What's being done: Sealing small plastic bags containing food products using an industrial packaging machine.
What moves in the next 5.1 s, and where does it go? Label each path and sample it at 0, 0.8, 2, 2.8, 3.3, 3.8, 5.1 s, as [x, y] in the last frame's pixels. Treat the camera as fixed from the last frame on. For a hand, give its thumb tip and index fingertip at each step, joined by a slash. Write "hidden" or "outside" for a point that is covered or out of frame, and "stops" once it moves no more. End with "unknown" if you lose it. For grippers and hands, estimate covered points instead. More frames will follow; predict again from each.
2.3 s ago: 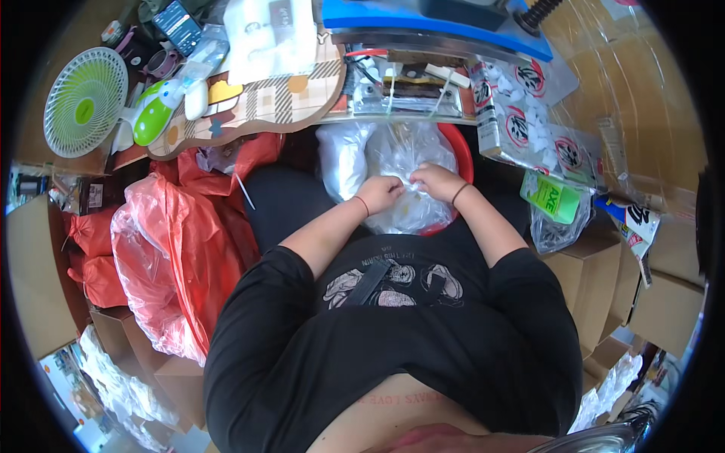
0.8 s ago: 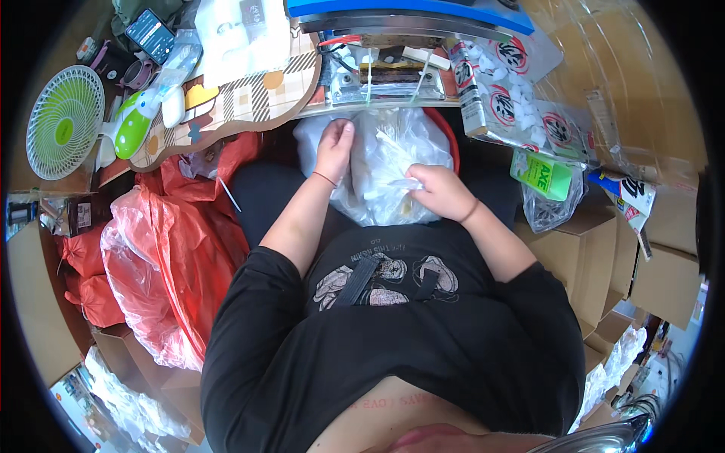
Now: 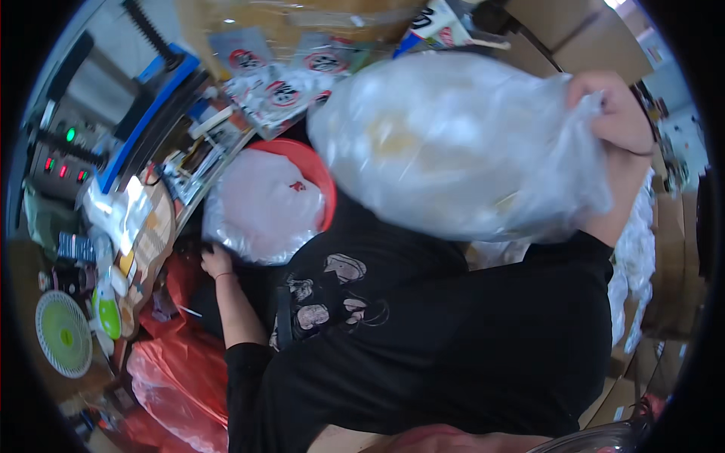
clear plastic liner bag: [263, 206] [263, 206] [287, 210] [270, 210] stops
left hand: [212, 243]/[207, 241] [265, 203]/[268, 204] [238, 219]/[233, 222] [258, 249]/[255, 243] [262, 273]/[269, 268] [271, 276]/[285, 264] [239, 250]/[243, 246]
right hand: [591, 149]/[579, 125] [292, 223]/[286, 210] [323, 133]/[316, 117] [349, 222]/[349, 214] [344, 235]/[346, 237] [343, 237]/[342, 237] [340, 217]/[341, 218]

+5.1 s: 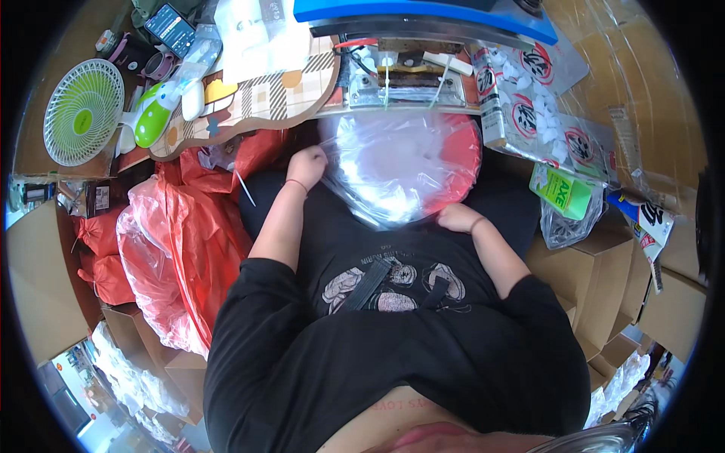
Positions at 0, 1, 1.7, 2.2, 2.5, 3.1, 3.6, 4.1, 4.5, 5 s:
clear pouch with gold label: hidden hidden hidden hidden hidden hidden [278, 55] [298, 119] [407, 154] [426, 157]
white plastic spout: hidden hidden hidden hidden hidden hidden hidden hidden [448, 99] [425, 95]
left hand: [326, 165]/[332, 162] [332, 117]/[320, 108] [350, 133]/[341, 122] [336, 187]/[326, 174] [304, 171]/[298, 156] [284, 12]/outside [297, 41]/[276, 22] [306, 126]/[296, 100] [397, 151]/[401, 158] [429, 158]/[437, 154]
right hand: [435, 221]/[433, 220] [444, 85]/[449, 71] [441, 58]/[443, 54] [454, 162]/[452, 163] [444, 215]/[446, 203] [509, 96]/[514, 70] [514, 97]/[517, 90] [537, 85]/[538, 76] [467, 94]/[457, 92] [526, 114]/[529, 102]

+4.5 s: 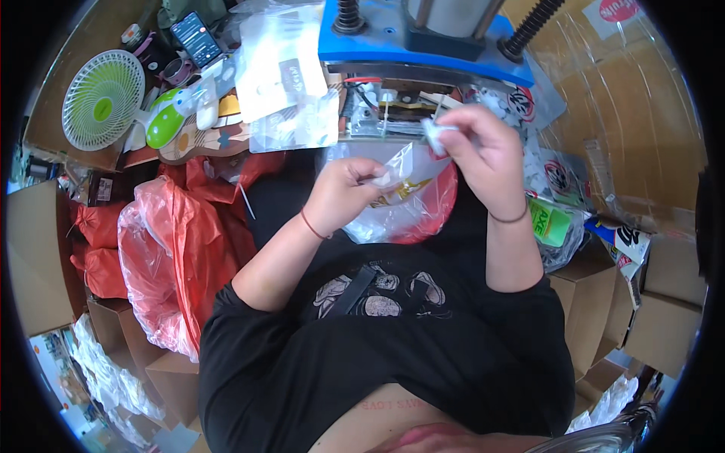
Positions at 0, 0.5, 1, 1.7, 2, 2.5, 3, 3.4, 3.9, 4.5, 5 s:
clear and white plastic packet: [210, 86] [210, 86] [210, 86] [210, 86] [210, 86] [209, 82] [180, 82] [203, 85] stops
clear pouch with gold label: [397, 181] [413, 185] [411, 157] hidden hidden hidden hidden hidden hidden hidden hidden
clear pouch with gold label: [294, 125] [294, 125] [298, 123] [407, 196] [415, 183] [415, 161] [415, 161] [415, 161] [415, 161] hidden hidden
clear pouch with gold label: hidden hidden hidden hidden hidden hidden hidden hidden [284, 113] [416, 199] [434, 209]
white plastic spout: [434, 135] [416, 130] hidden hidden hidden hidden hidden hidden hidden hidden hidden
white plastic spout: hidden hidden hidden [427, 143] [420, 124] hidden hidden hidden hidden hidden hidden
white plastic spout: hidden hidden hidden hidden hidden hidden hidden hidden hidden [442, 146] [454, 160]
left hand: [389, 178]/[391, 184] [416, 186]/[423, 182] [324, 125]/[294, 95] [400, 194]/[403, 193] [415, 186]/[422, 180] [237, 102]/[218, 81] [202, 96]/[199, 93] [308, 58]/[288, 37] [313, 143]/[299, 109] [404, 177]/[410, 183] [427, 203]/[434, 202]
right hand: [449, 131]/[442, 128] [507, 148]/[510, 137] [511, 158]/[516, 147] [436, 133]/[432, 128] [508, 147]/[510, 135] [497, 148]/[494, 128] [499, 136]/[502, 125] [501, 135]/[501, 128] [514, 137]/[512, 131] [447, 132]/[443, 134] [477, 133]/[472, 123]

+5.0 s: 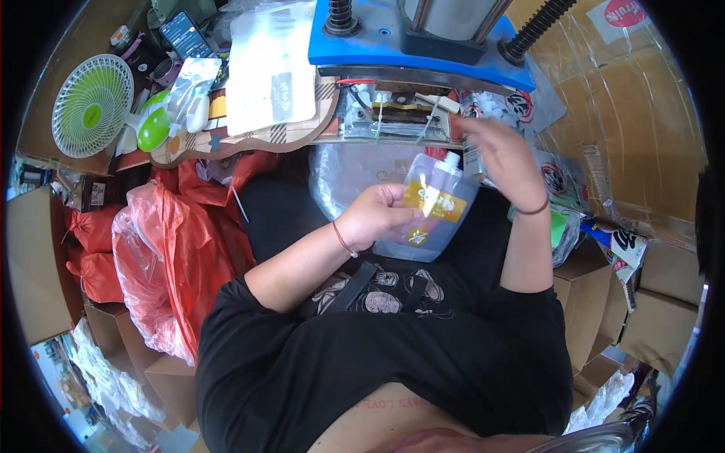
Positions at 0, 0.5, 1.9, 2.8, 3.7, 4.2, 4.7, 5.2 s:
clear pouch with gold label: [428, 212] [405, 158] hidden hidden hidden hidden hidden hidden
clear pouch with gold label: hidden hidden hidden [414, 205] [407, 158] [407, 157] hidden hidden
clear pouch with gold label: hidden hidden hidden [308, 169] [308, 169] [331, 163] [373, 185] [437, 223]
white plastic spout: hidden hidden [470, 154] [434, 159] hidden hidden hidden hidden
white plastic spout: hidden hidden hidden hidden hidden [499, 139] [432, 172] [454, 165]
left hand: [422, 206]/[429, 205] [362, 123]/[349, 107] [370, 135]/[358, 119] [412, 199]/[412, 207] [396, 147]/[403, 144] [334, 175]/[332, 155] [352, 177]/[359, 179] [418, 212]/[426, 206]
right hand: [474, 136]/[469, 125] [497, 142]/[499, 133] [467, 152]/[467, 139] [427, 152]/[433, 143] [489, 150]/[489, 133] [494, 141]/[496, 130] [445, 165]/[441, 156] [459, 159]/[453, 145]

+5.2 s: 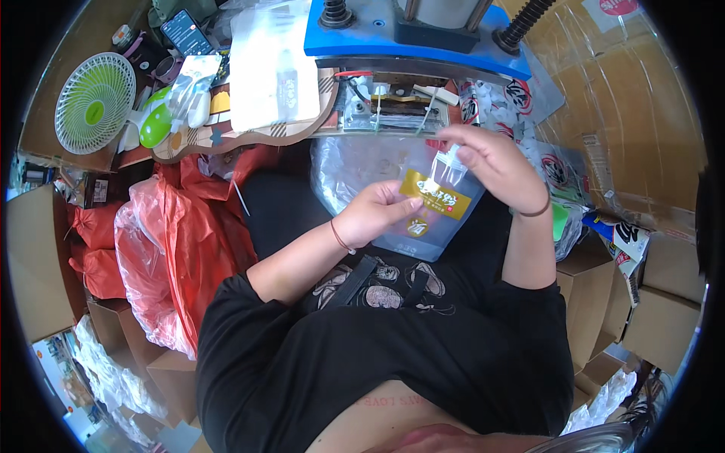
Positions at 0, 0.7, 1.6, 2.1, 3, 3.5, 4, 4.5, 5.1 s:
clear pouch with gold label: [431, 207] [400, 149] hidden hidden hidden hidden hidden hidden hidden
clear pouch with gold label: hidden hidden [356, 153] [417, 195] [404, 152] hidden hidden hidden hidden
clear pouch with gold label: hidden hidden hidden hidden [286, 119] [399, 183] [406, 158] [403, 152] hidden
clear pouch with gold label: hidden hidden hidden hidden hidden hidden hidden [292, 126] [410, 200]
white plastic spout: hidden hidden [502, 132] [442, 150] hidden hidden hidden hidden hidden
white plastic spout: hidden hidden hidden hidden [504, 151] [411, 125] [409, 102] hidden hidden
white plastic spout: hidden hidden hidden hidden hidden hidden [492, 138] [464, 150] [428, 151]
left hand: [417, 204]/[426, 198] [384, 134]/[377, 126] [346, 149]/[344, 159] [416, 190]/[415, 193] [298, 116]/[276, 99] [393, 183]/[390, 187] [412, 157]/[419, 151] [305, 128]/[293, 109] [410, 189]/[412, 187]
right hand: [457, 150]/[451, 136] [490, 127]/[487, 108] [502, 138]/[505, 123] [448, 145]/[448, 136] [502, 155]/[501, 146] [418, 131]/[416, 123] [482, 133]/[481, 120] [463, 148]/[463, 143] [426, 147]/[425, 133]

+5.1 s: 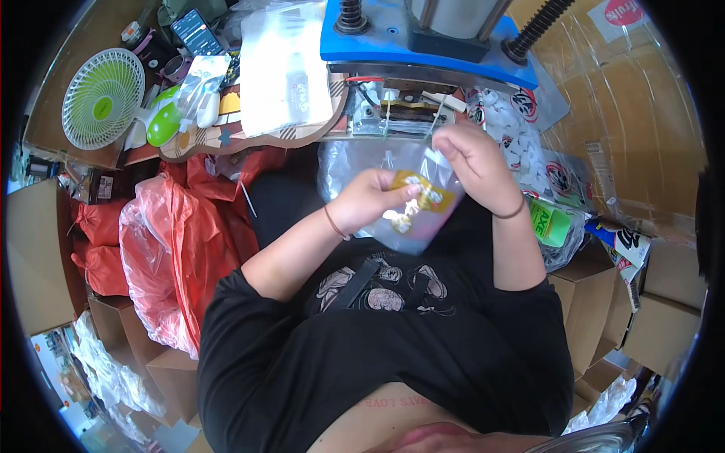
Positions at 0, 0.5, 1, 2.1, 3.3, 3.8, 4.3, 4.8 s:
clear pouch with gold label: [417, 204] [410, 155] [409, 155] hidden hidden hidden hidden hidden
clear pouch with gold label: hidden hidden [307, 126] [411, 151] hidden hidden hidden hidden
clear pouch with gold label: hidden hidden hidden hidden [428, 206] [408, 155] [408, 155] hidden
clear pouch with gold label: hidden hidden hidden hidden hidden hidden [315, 127] [422, 200]
white plastic spout: hidden hidden [515, 156] [413, 99] hidden hidden hidden hidden
white plastic spout: hidden hidden hidden [501, 146] [450, 157] hidden hidden hidden
left hand: [417, 193]/[419, 192] [405, 141]/[410, 134] [298, 130]/[299, 125] [412, 154]/[418, 145] [426, 199]/[431, 197] [368, 115]/[351, 102] [317, 136]/[314, 132] [413, 191]/[415, 192]
right hand: [434, 152]/[433, 139] [488, 181]/[489, 167] [506, 157]/[512, 138] [483, 148]/[489, 133] [452, 151]/[448, 138] [498, 181]/[498, 169] [513, 144]/[512, 131] [458, 147]/[462, 142]

